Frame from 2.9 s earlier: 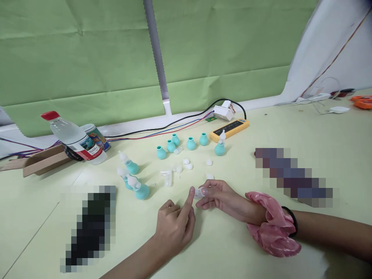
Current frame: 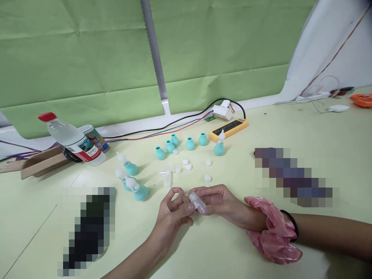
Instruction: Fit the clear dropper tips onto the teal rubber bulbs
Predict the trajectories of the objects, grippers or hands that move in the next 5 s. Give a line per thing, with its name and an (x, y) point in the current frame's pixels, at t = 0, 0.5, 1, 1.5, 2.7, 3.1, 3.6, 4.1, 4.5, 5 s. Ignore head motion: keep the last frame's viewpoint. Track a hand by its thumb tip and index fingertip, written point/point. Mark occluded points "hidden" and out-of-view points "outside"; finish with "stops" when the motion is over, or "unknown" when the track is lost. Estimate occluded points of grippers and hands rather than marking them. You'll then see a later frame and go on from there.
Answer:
clear dropper tip: (198, 203) (199, 207) (200, 213) (199, 212) (182, 195) (182, 198) (185, 204) (186, 206) (187, 209) (185, 210)
teal rubber bulb: (190, 144) (190, 144) (190, 144) (190, 144) (190, 144) (186, 153) (203, 200) (202, 205) (204, 205) (204, 208)
left hand: (194, 205)/(189, 197) (198, 210)/(208, 204) (208, 224)/(208, 213) (205, 216)/(209, 210) (185, 196)/(185, 184) (188, 203)/(182, 189) (187, 205)/(191, 198) (192, 207)/(187, 209) (194, 216)/(193, 209) (191, 218)/(193, 211)
right hand: (204, 213)/(195, 197) (203, 220)/(194, 196) (199, 224)/(189, 200) (199, 222)/(190, 197) (184, 143)/(190, 127) (186, 158)/(186, 148) (201, 200)/(199, 198) (204, 199)/(200, 201) (202, 210)/(199, 209) (195, 226)/(196, 219)

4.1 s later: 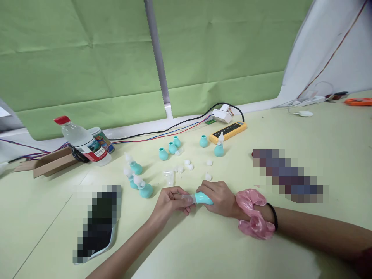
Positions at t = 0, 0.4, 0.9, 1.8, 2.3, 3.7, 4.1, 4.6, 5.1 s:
clear dropper tip: (188, 199) (190, 202) (188, 202) (206, 191) (203, 200) (196, 145) stops
teal rubber bulb: (203, 198) (205, 198) (205, 199) (222, 196) (219, 204) (196, 152) stops
white nozzle cap: hidden hidden hidden (194, 187) (193, 199) hidden hidden (196, 140) (196, 140)
left hand: (194, 199)/(189, 202) (196, 207)/(195, 202) (193, 208)/(196, 203) (196, 188)/(196, 186) (195, 201)/(199, 206) (189, 192)/(187, 178) (186, 194)/(193, 190) (189, 193)/(192, 181) (183, 188)/(188, 187)
right hand: (205, 194)/(201, 196) (203, 204)/(201, 203) (197, 216)/(198, 211) (208, 199)/(211, 201) (207, 207)/(206, 206) (195, 150)/(198, 133) (196, 153)/(192, 140) (187, 168)/(174, 164) (190, 174)/(188, 176)

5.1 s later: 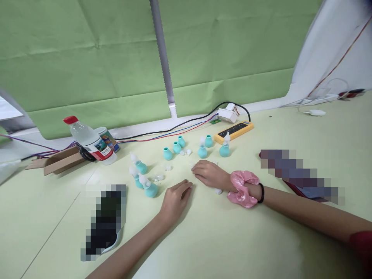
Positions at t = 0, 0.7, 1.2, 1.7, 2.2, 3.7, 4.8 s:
left hand: (189, 189)/(194, 187) (196, 197)/(199, 194) (196, 198)/(200, 192) (195, 198)/(199, 193) (192, 198)/(199, 193) (196, 198)/(201, 195) (194, 203)/(203, 195)
right hand: (195, 174)/(193, 176) (203, 200)/(200, 195) (203, 201)/(200, 196) (204, 202)/(200, 197) (203, 201)/(200, 196) (203, 201)/(201, 198) (203, 197)/(202, 194)

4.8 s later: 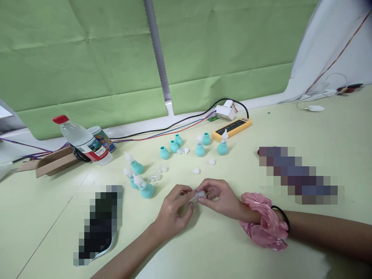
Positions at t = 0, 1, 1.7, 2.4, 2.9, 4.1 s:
clear dropper tip: (198, 196) (195, 198) (194, 199) (194, 200) (186, 195) (189, 199)
teal rubber bulb: (164, 153) (164, 153) (164, 153) (164, 153) (164, 153) (209, 198)
left hand: (190, 204)/(199, 196) (197, 204)/(193, 194) (196, 206)/(192, 192) (196, 205)/(193, 193) (187, 197)/(186, 194) (191, 198)/(187, 199)
right hand: (199, 198)/(198, 195) (201, 202)/(194, 198) (201, 203)/(192, 197) (202, 204)/(193, 198) (168, 163)/(163, 144) (203, 203)/(202, 196)

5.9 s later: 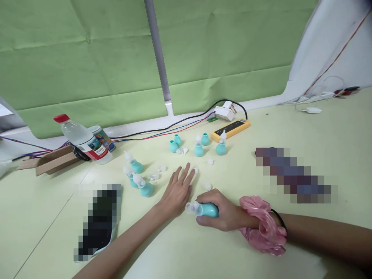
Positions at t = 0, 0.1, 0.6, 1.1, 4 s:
clear dropper tip: (194, 208) (195, 206) (193, 200) (191, 198) (153, 147)
teal rubber bulb: (209, 210) (210, 208) (208, 204) (207, 204) (156, 154)
white nozzle cap: (196, 170) (194, 173) (181, 187) (181, 195) (151, 141)
left hand: (189, 186)/(197, 172) (193, 179)/(200, 169) (182, 192)/(186, 187) (184, 198)/(191, 196) unknown
right hand: (199, 221)/(211, 217) (198, 218)/(208, 216) (196, 210)/(192, 200) (196, 208)/(194, 202) unknown

